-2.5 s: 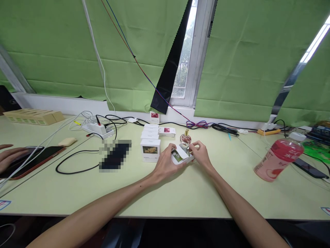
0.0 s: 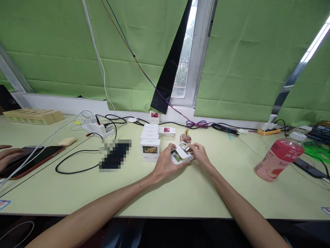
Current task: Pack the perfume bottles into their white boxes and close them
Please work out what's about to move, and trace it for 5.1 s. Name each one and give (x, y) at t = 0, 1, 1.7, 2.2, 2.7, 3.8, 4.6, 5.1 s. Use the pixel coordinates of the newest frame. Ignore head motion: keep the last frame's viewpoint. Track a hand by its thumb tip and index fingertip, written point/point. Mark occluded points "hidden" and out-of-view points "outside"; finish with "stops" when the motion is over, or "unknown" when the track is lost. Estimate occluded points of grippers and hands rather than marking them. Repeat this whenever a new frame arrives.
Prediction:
right hand: (188, 144)/(190, 148) (187, 145)/(190, 149) (186, 145)/(188, 148) (185, 145)/(188, 149) (184, 146)/(187, 150) (181, 150)/(184, 153) stops

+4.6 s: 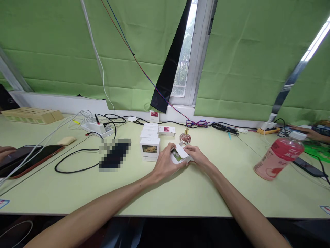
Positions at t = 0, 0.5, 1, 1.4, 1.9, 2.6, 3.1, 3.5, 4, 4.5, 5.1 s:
white perfume box with green picture: (179, 155) (179, 155) (180, 154) (182, 154) (183, 154) (183, 154) (182, 153) stops
left hand: (188, 162)/(177, 150) (188, 161)/(177, 150) (188, 160)/(177, 150) (188, 161)/(178, 149) (187, 160)/(178, 148) (186, 158)/(179, 147) (183, 155)/(179, 143) (180, 153)/(178, 140) (176, 148)/(175, 137) (179, 151)/(178, 137) (178, 151)/(179, 143)
right hand: (180, 149)/(181, 153) (180, 149)/(181, 152) (183, 145)/(184, 145) (186, 141)/(184, 141) (189, 139)/(185, 142) (191, 136)/(183, 140) (193, 136)/(185, 139) (193, 136)/(185, 138) stops

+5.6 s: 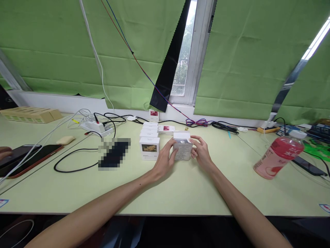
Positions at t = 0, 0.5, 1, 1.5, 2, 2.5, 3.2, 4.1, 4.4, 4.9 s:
left hand: (177, 149)/(178, 143) (177, 150)/(177, 141) (178, 149)/(173, 139) (179, 149)/(175, 139) (178, 149)/(177, 138) (179, 150)/(177, 139) (179, 150)/(176, 137) (179, 151)/(179, 139) stops

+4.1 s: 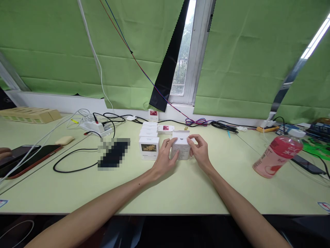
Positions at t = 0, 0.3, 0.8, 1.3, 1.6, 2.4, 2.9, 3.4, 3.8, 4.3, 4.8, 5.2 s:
right hand: (188, 138)/(189, 139) (188, 138)/(189, 140) (187, 139)/(189, 139) (186, 139)/(188, 139) (186, 139)/(188, 139) (187, 139)/(188, 138) (187, 139)/(192, 136) (188, 138)/(191, 138) (194, 134)/(190, 138) (189, 137)/(187, 138) (188, 138)/(189, 136) (188, 138)/(193, 134)

